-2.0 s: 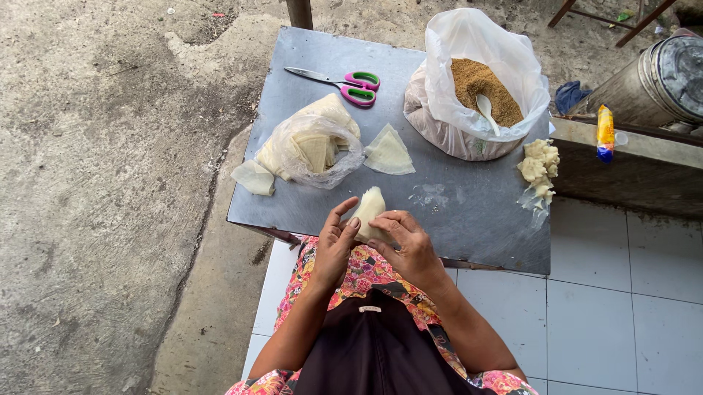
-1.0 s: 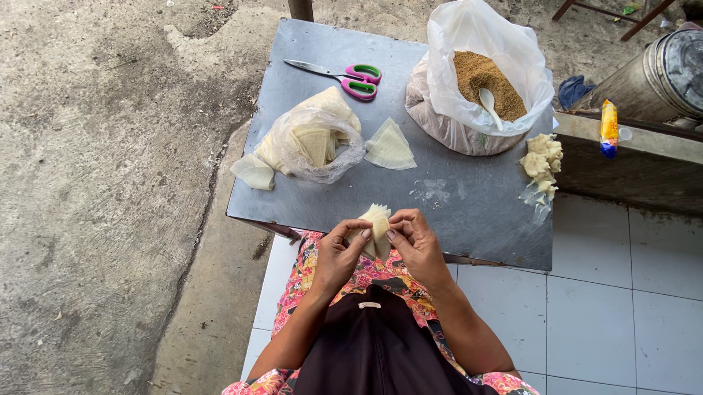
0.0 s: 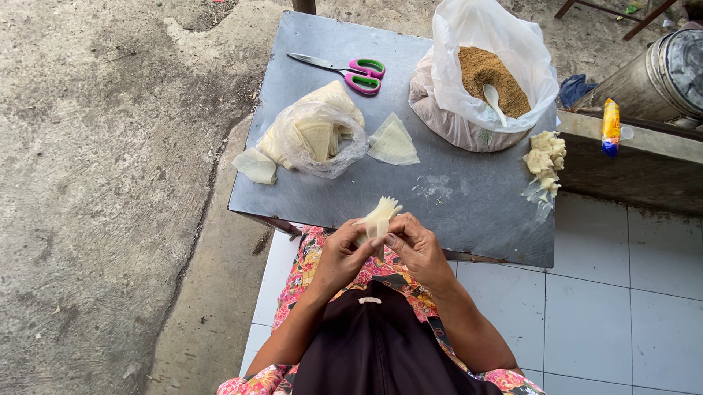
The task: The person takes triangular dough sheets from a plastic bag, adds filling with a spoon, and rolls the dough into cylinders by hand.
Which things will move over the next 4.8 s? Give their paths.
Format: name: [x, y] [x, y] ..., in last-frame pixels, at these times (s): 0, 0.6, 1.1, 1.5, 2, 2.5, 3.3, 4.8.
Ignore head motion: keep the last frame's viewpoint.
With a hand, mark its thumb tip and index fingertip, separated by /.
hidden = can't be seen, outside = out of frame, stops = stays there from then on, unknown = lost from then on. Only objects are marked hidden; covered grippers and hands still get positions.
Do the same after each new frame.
stack of triangular dough sheets: [377, 223] [370, 231] [352, 228] [338, 232] [338, 232] [344, 234] [359, 224] [352, 236]
single triangular dough sheet: hidden [388, 229] [400, 222] [407, 213] [391, 144] [390, 152] [390, 153] [388, 142]
left hand: [376, 240]/[379, 227] [354, 226]/[361, 226] [335, 223]/[344, 222] [321, 229]/[329, 225] [320, 229]/[328, 228] [328, 232]/[335, 232] [322, 218]/[351, 217] [331, 229]/[350, 229]
right hand: [388, 238]/[385, 238] [397, 235]/[391, 229] [409, 220]/[414, 207] [415, 202]/[406, 190] [404, 148]/[405, 145] [401, 169]/[400, 163] [407, 177]/[399, 161] [396, 155]/[393, 152]

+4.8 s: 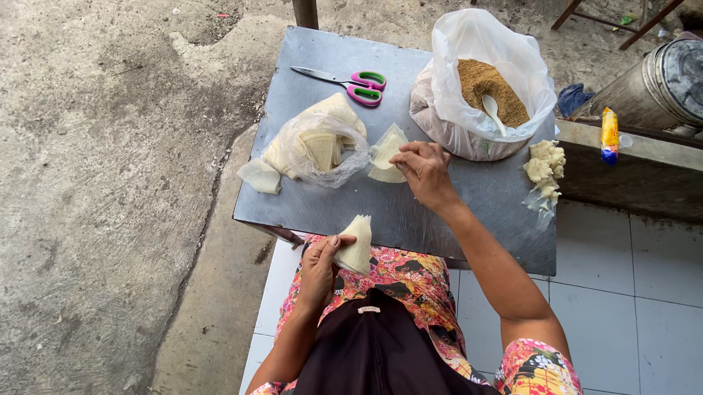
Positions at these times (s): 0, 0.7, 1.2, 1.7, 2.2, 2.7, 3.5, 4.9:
stack of triangular dough sheets: [355, 245] [358, 244] [358, 238] [361, 225] [359, 233] [358, 241] [352, 249] [353, 248]
single triangular dough sheet: [390, 151] [389, 167] [390, 163] [392, 167] [392, 167] [392, 167] [392, 167] hidden
single triangular dough sheet: hidden hidden hidden hidden hidden [379, 232] [406, 172] [393, 165]
left hand: [334, 238]/[353, 239] [338, 240]/[356, 240] [336, 237]/[351, 230] [359, 246]/[348, 212] [361, 246]/[353, 226] [352, 245]/[344, 227] [340, 245]/[332, 230] [342, 246]/[337, 231]
right hand: [398, 165]/[394, 161] [399, 188]/[394, 181] [399, 187]/[398, 172] [371, 251]/[367, 234] [370, 260]/[372, 240] [389, 226]/[387, 221] [413, 185]/[407, 176] [399, 185]/[395, 180]

